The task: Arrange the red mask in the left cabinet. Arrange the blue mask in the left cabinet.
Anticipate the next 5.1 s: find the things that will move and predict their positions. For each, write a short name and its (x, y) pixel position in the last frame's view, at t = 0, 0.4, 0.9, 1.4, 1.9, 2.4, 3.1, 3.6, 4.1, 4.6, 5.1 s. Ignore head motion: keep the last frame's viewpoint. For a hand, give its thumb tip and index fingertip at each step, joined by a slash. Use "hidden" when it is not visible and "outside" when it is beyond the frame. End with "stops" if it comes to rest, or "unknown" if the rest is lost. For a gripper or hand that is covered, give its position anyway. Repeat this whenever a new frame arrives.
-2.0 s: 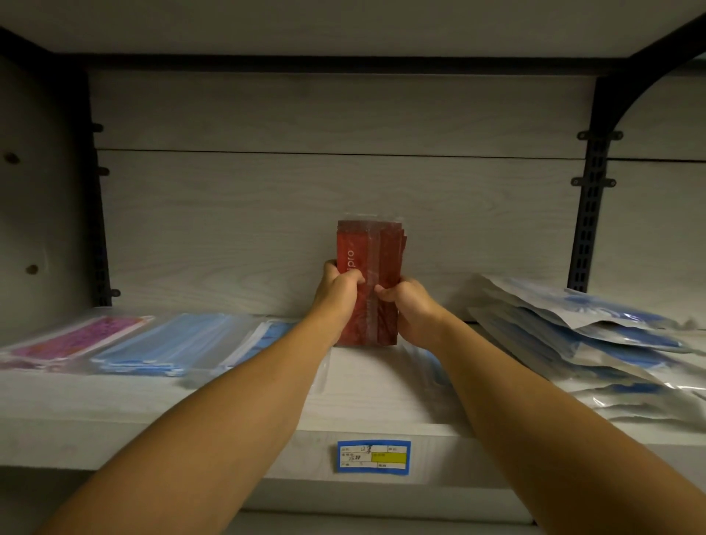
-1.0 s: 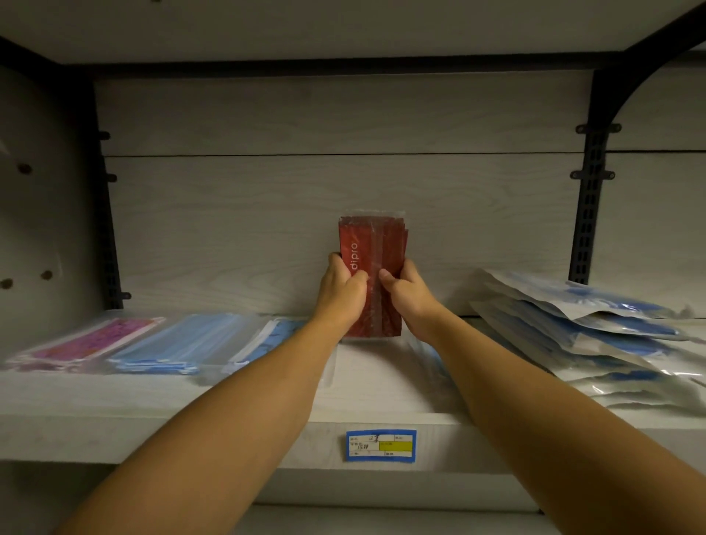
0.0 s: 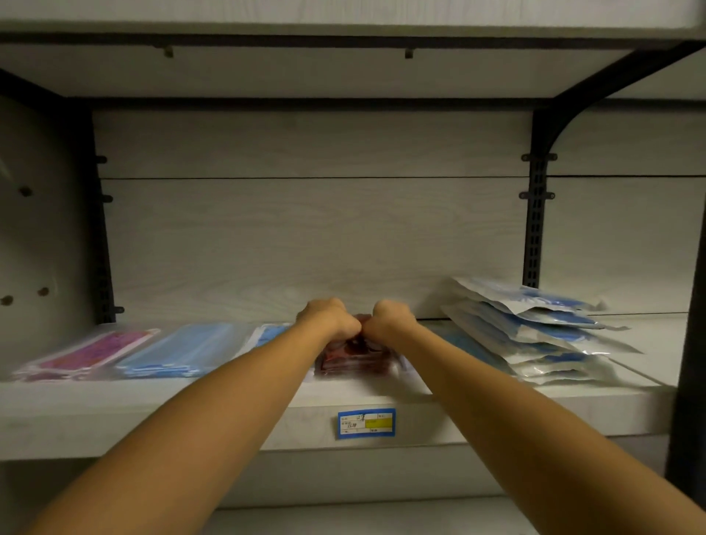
stack of red masks in clear wrappers: (356, 349) (384, 348) stops
stack of patterned blue masks in clear wrappers: (447, 338) (447, 338) (447, 338) (442, 353) (408, 293) (416, 271) (418, 278) (420, 292) (415, 294) (413, 291) (415, 308)
left hand: (354, 327)/(341, 327) (377, 318)/(369, 321) (424, 333)/(405, 324) (424, 334)/(414, 335) (408, 285)/(376, 270) (404, 264)/(373, 241) (411, 275)/(389, 256) (408, 290)/(384, 276) (399, 291)/(382, 277) (400, 289)/(372, 273) (404, 296)/(386, 281)
right hand: (365, 326)/(377, 334) (418, 307)/(423, 312) (432, 320)/(441, 331) (436, 352)/(434, 345) (411, 284)/(447, 269) (423, 270)/(436, 259) (425, 271)/(445, 256) (447, 284)/(452, 276) (439, 287)/(443, 289) (438, 283)/(443, 285) (434, 281)/(440, 278)

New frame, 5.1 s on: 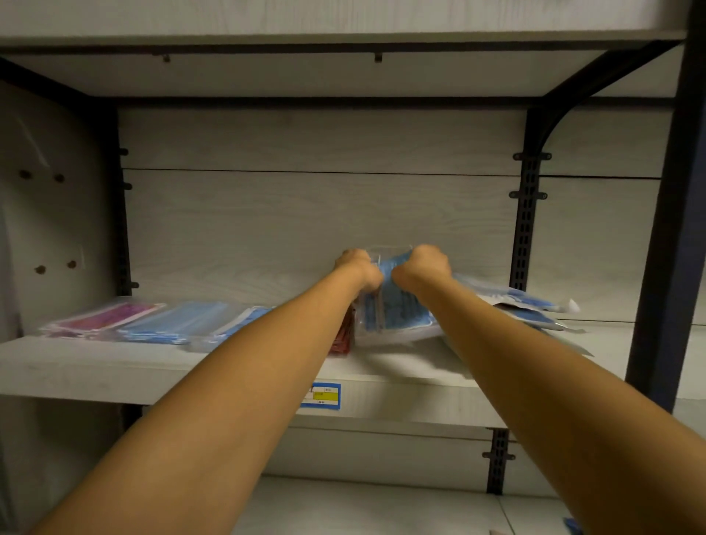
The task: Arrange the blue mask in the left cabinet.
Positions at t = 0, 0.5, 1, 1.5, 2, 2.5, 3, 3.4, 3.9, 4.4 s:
stack of patterned blue masks in clear wrappers: (394, 300) (387, 335) (397, 338) stops
stack of blue masks in large white labeled pouches: (512, 313) (512, 313) (512, 313) (512, 313) (512, 313) (523, 326) (504, 289) (506, 259) (498, 277) (497, 273)
left hand: (375, 286)/(362, 272) (372, 311)/(360, 292) (375, 306)/(372, 308) (388, 293)/(383, 297) (454, 263)/(431, 298) (500, 297)/(500, 316) (505, 277)/(480, 281) (493, 277)/(484, 258) (490, 299)/(463, 268) (485, 306)/(476, 284)
right hand: (405, 274)/(411, 272) (395, 316)/(415, 291) (398, 304)/(403, 294) (470, 252)/(479, 253) (521, 279)/(526, 267) (506, 280)/(510, 290) (499, 269)/(510, 276) (505, 270)/(502, 250) (510, 305)/(510, 270) (498, 293)/(495, 264)

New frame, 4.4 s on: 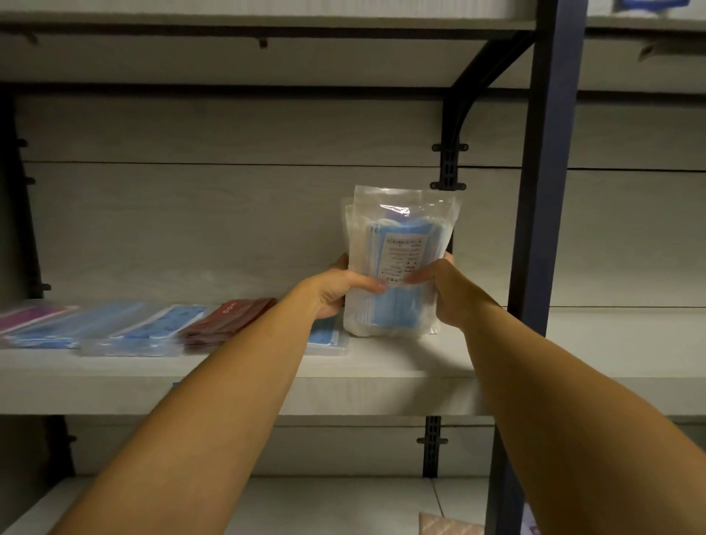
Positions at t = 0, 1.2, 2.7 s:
stack of blue masks in large white labeled pouches: (398, 264) (399, 261) (408, 314)
left hand: (389, 296)/(388, 275) (385, 292)/(368, 260) (378, 269)/(357, 265)
right hand: (400, 283)/(411, 254) (396, 276)/(424, 251) (411, 259)/(425, 252)

